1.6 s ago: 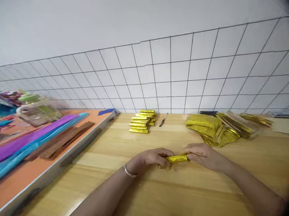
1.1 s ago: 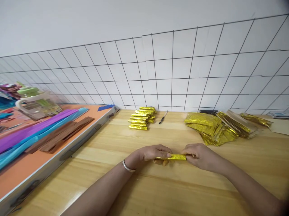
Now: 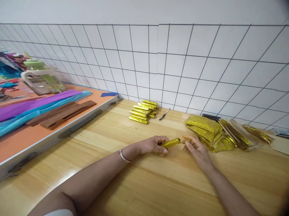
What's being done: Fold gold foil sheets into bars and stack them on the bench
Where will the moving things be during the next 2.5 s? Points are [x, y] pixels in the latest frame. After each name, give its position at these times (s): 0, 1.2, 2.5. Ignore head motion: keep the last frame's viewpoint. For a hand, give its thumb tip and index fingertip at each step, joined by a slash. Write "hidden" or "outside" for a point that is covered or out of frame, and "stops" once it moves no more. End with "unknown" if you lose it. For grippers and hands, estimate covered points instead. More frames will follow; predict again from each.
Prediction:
folded gold foil bar: [171, 143] [162, 129] hidden
left hand: [168, 153]/[170, 148] [167, 136]/[164, 136] unknown
right hand: [187, 143]/[184, 138] [179, 151]/[175, 147] [181, 151]/[177, 149]

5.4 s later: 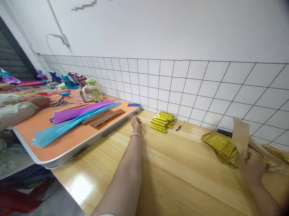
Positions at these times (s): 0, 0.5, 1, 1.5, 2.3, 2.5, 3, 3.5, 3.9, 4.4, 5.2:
gold foil sheet with tan paper backing: hidden [211, 145] [185, 154] [184, 154] [190, 156] [190, 156] [190, 156] [190, 156] [186, 154] [193, 150] [203, 143]

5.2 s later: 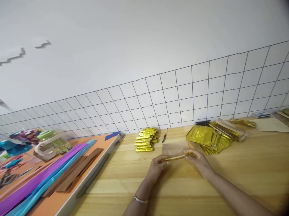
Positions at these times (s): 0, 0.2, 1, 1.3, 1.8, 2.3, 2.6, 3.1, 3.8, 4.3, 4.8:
gold foil sheet with tan paper backing: [175, 154] [176, 158] [174, 159] [176, 162] [175, 160] [175, 160] [176, 160] [175, 157] [176, 158] [177, 159] [178, 161]
left hand: [169, 163]/[170, 159] [167, 158]/[167, 159] [165, 157]/[164, 160] [166, 158]/[166, 158] [166, 157]/[167, 155] [165, 156]/[166, 161] [166, 158]/[167, 161] [163, 156]/[164, 160] [163, 155]/[165, 159] [165, 156]/[165, 160] [169, 158]/[167, 156]
right hand: [187, 157]/[186, 153] [188, 154]/[187, 154] [186, 158]/[187, 160] [187, 157]/[187, 159] [189, 155]/[189, 156] [189, 155]/[189, 156] [189, 155]/[189, 156] [188, 153]/[190, 146] [189, 153]/[189, 157] stops

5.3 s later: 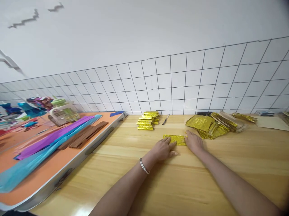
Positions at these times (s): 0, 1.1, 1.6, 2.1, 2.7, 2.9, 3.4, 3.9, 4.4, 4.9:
gold foil sheet with tan paper backing: [176, 140] [176, 139] [176, 140] [175, 140] [175, 140] [175, 140] [175, 138] [174, 138] [171, 142] [169, 138]
left hand: [176, 154]/[176, 142] [172, 153]/[172, 151] [171, 153]/[172, 154] [165, 150]/[167, 148] [159, 148]/[164, 145] [160, 147]/[164, 146] [161, 149]/[166, 146] [163, 149]/[166, 146] [160, 146]/[159, 136] [158, 143]/[158, 135]
right hand: [187, 136]/[187, 133] [174, 157]/[174, 145] unknown

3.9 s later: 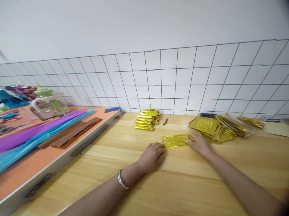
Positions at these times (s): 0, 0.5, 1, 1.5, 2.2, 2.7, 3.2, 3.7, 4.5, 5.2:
gold foil sheet with tan paper backing: [177, 141] [174, 145] [172, 140] [172, 144] stops
left hand: [165, 154]/[168, 150] [161, 149]/[161, 137] [159, 146]/[160, 137] [161, 150]/[163, 151] [161, 151]/[161, 152] [160, 148]/[156, 152] [161, 147]/[157, 149] [161, 148]/[160, 148] [171, 165]/[170, 155] [175, 167]/[173, 153]
right hand: [187, 140]/[188, 136] [186, 142]/[185, 139] [185, 141]/[187, 143] [184, 144]/[186, 131] [183, 147]/[181, 148] [182, 145]/[184, 149] [184, 146]/[185, 148] [183, 146]/[184, 146] [184, 146]/[185, 147] [185, 148]/[185, 146]

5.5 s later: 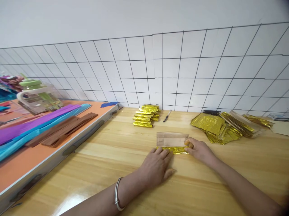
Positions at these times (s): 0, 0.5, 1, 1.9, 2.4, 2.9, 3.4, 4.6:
gold foil sheet with tan paper backing: [173, 143] [172, 143] [173, 143] [173, 144] [175, 152] [177, 156] [177, 151] [177, 150]
left hand: [176, 171]/[175, 154] [175, 172]/[177, 155] [175, 172]/[176, 158] [168, 171]/[165, 162] [167, 155]/[164, 148] [170, 161]/[173, 144] [173, 147]/[184, 143] [167, 164]/[169, 158]
right hand: [187, 148]/[187, 146] [188, 149]/[187, 145] [177, 163]/[175, 161] [196, 164]/[192, 165] [184, 193]/[182, 193] [205, 149]/[189, 137] [197, 154]/[183, 141] [196, 154]/[183, 143]

